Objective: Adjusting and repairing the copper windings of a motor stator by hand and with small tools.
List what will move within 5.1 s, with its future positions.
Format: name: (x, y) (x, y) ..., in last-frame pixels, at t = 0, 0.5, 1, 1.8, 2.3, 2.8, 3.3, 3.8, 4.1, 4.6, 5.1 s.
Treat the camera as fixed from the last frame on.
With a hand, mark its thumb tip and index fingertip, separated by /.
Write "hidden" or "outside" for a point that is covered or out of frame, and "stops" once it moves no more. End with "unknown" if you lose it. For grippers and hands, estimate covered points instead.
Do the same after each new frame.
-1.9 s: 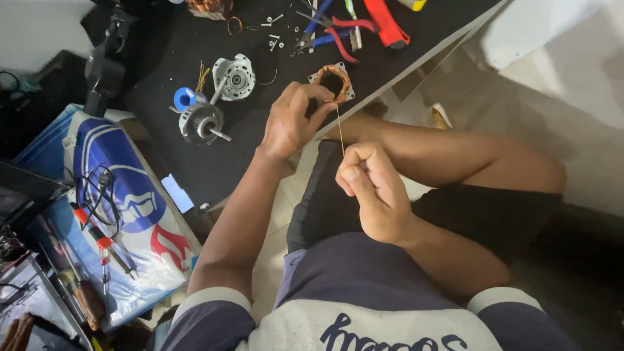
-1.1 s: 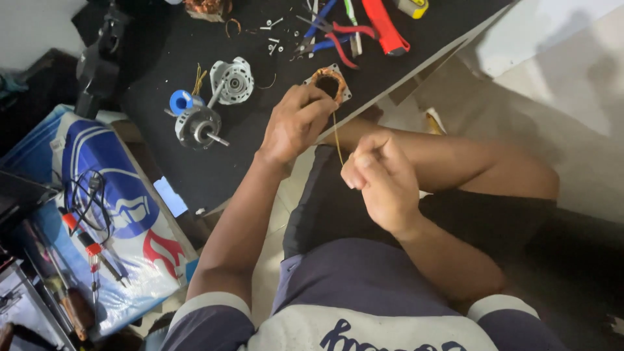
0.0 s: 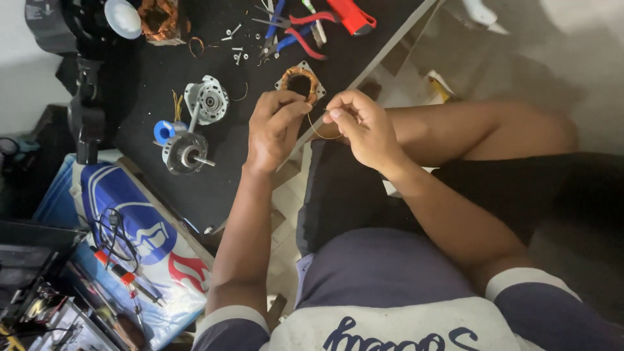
thin yellowish binding strand: (323, 137) (325, 145) (320, 144) (313, 150) (314, 152) (314, 148) (317, 145) (312, 127) (329, 117) (323, 126) (322, 124)
left hand: (302, 105)/(312, 104) (303, 105)/(312, 105) (304, 109)/(308, 108) (305, 111)/(309, 110) (304, 110)/(311, 111) (306, 111)/(311, 111) (306, 111)/(312, 113) (305, 107)/(314, 108) (307, 107)/(311, 106) (309, 103)/(299, 96) (303, 104)/(317, 104)
right hand: (335, 113)/(329, 110) (331, 111)/(330, 99) (323, 112)/(328, 107) (316, 115)/(321, 116) (313, 118)/(316, 115) (313, 121)/(321, 112) (322, 109)/(324, 104) (331, 105)/(322, 110) (383, 116)/(375, 116) (344, 145)/(335, 153) (333, 153)/(322, 155)

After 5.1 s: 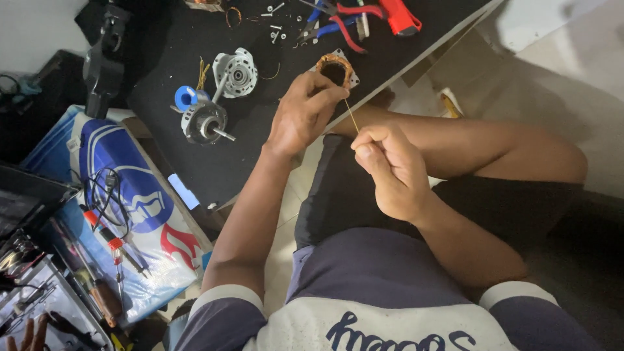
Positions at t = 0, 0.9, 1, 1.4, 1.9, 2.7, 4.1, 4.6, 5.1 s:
small copper-wound motor stator: (333, 73) (334, 79) (335, 78) (339, 83) stops
thin yellowish binding strand: (352, 116) (352, 130) (353, 131) (344, 133) (338, 136) (336, 130) (347, 111) (356, 112) (352, 121)
left hand: (332, 94)/(347, 96) (332, 96)/(345, 101) (333, 97)/(346, 101) (334, 103)/(340, 106) (332, 103)/(340, 106) (333, 106)/(340, 107) (335, 103)/(344, 106) (340, 106)/(336, 94) (342, 105)/(341, 96)
right hand: (363, 145)/(351, 145) (384, 100)/(379, 91) (377, 100)/(372, 94) (356, 109)/(358, 105) (346, 110)/(350, 108) (343, 121)/(340, 110) (378, 95)/(368, 93) (402, 109)/(399, 104) (362, 147)/(347, 147)

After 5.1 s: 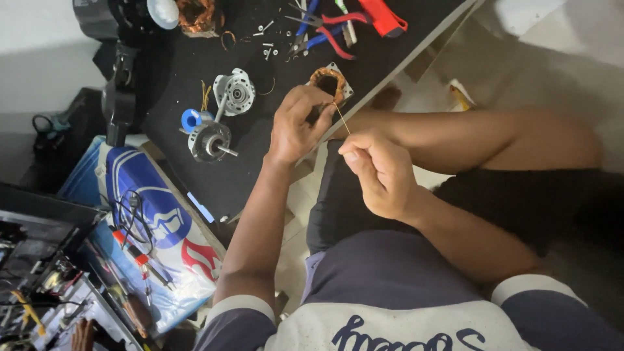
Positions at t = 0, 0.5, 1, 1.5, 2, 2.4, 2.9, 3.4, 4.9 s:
thin yellowish binding strand: (343, 121) (343, 122) (339, 125) (344, 141) (351, 144) (338, 133) (343, 131) (342, 145) (330, 139)
left hand: (334, 106)/(332, 97) (337, 103)/(334, 95) (326, 101)/(338, 102) (328, 102)/(339, 106) (332, 106)/(339, 108) stops
right hand: (352, 148)/(338, 149) (349, 150)/(338, 152) (349, 143)/(338, 144) (356, 114)/(357, 97) (354, 115)/(349, 102) (351, 168)/(343, 148) (357, 123)/(355, 119) (348, 132)/(351, 128) (338, 115)/(346, 111)

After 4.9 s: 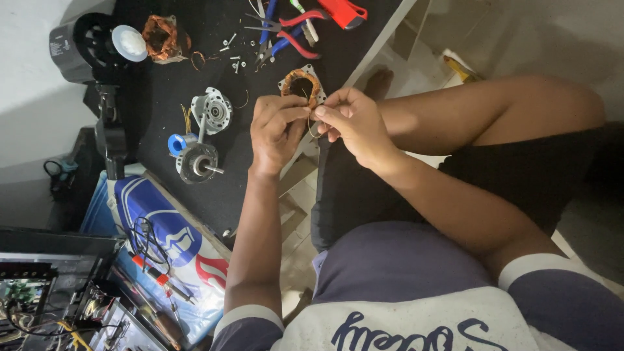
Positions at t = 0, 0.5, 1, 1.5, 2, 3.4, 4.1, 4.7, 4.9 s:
small copper-wound motor stator: (301, 89) (300, 86) (300, 84) (298, 88) (300, 87) (300, 89) (300, 91) (294, 91) (280, 95)
thin yellowish binding strand: (313, 135) (315, 132) (312, 105) (312, 116) (326, 113) (327, 128) (323, 124) (320, 120) (313, 121)
left hand: (303, 108)/(311, 107) (306, 117)/(307, 110) (306, 109)/(299, 102) (310, 105)/(304, 98) (314, 108)/(309, 99) (311, 108)/(314, 104) (313, 111)/(315, 107) (307, 109)/(311, 106) (289, 113)/(295, 112)
right hand: (317, 109)/(326, 104) (314, 102)/(308, 91) (347, 80)/(342, 75) (320, 123)/(313, 130) (350, 87)/(349, 85) (329, 103)/(334, 101) (318, 105)/(326, 100) (329, 110)/(329, 92) (319, 108)/(326, 90)

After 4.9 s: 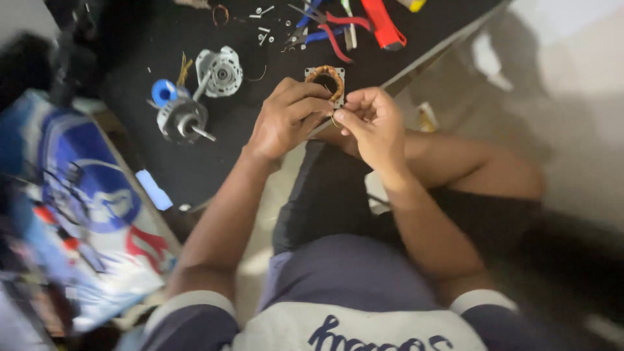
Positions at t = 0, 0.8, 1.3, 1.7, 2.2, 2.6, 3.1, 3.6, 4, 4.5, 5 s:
small copper-wound motor stator: (325, 86) (314, 89) (321, 86) (317, 84) (323, 82) (328, 80) (334, 77) (323, 75) (321, 74) (321, 78) (325, 77)
thin yellowish binding strand: (335, 123) (340, 111) (337, 89) (323, 101) hidden hidden hidden (336, 94) (330, 99) (336, 100) (347, 104)
left hand: (327, 105)/(331, 107) (323, 106)/(322, 110) (330, 107)/(324, 109) (328, 108)/(321, 91) (336, 113)/(328, 112) (330, 90)/(329, 88) (333, 104)/(333, 94) (325, 98)/(324, 88) (327, 92)/(326, 91) (330, 95)/(329, 77) (330, 94)/(335, 91)
right hand: (338, 114)/(349, 101) (353, 96)/(360, 84) (362, 67)/(360, 68) (350, 86)/(349, 83) unknown

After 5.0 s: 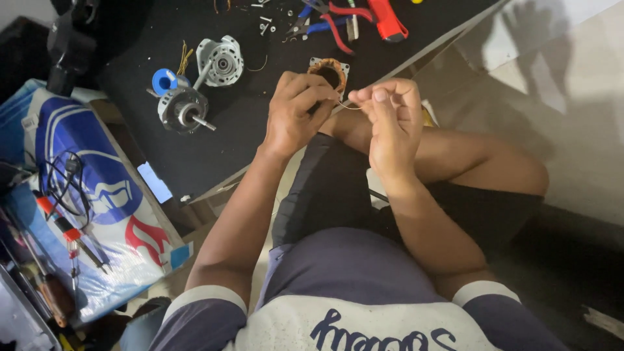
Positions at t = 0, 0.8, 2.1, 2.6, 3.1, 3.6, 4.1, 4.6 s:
small copper-wound motor stator: (327, 79) (334, 81) (336, 85) (339, 85) (337, 84) (337, 86) stops
thin yellowish binding strand: (349, 107) (346, 115) (343, 109) (342, 105) (342, 105) (340, 107) (334, 99) (337, 91)
left hand: (332, 96)/(337, 93) (339, 98)/(342, 97) (337, 105)/(339, 101) (346, 102)/(338, 99) (342, 101)/(334, 98) (341, 101)/(330, 96) (329, 94)/(318, 78) (323, 79)/(306, 75)
right hand: (380, 91)/(378, 87) (355, 101)/(355, 93) (343, 109)/(348, 108) (338, 107)/(344, 102) (342, 111)/(344, 103) stops

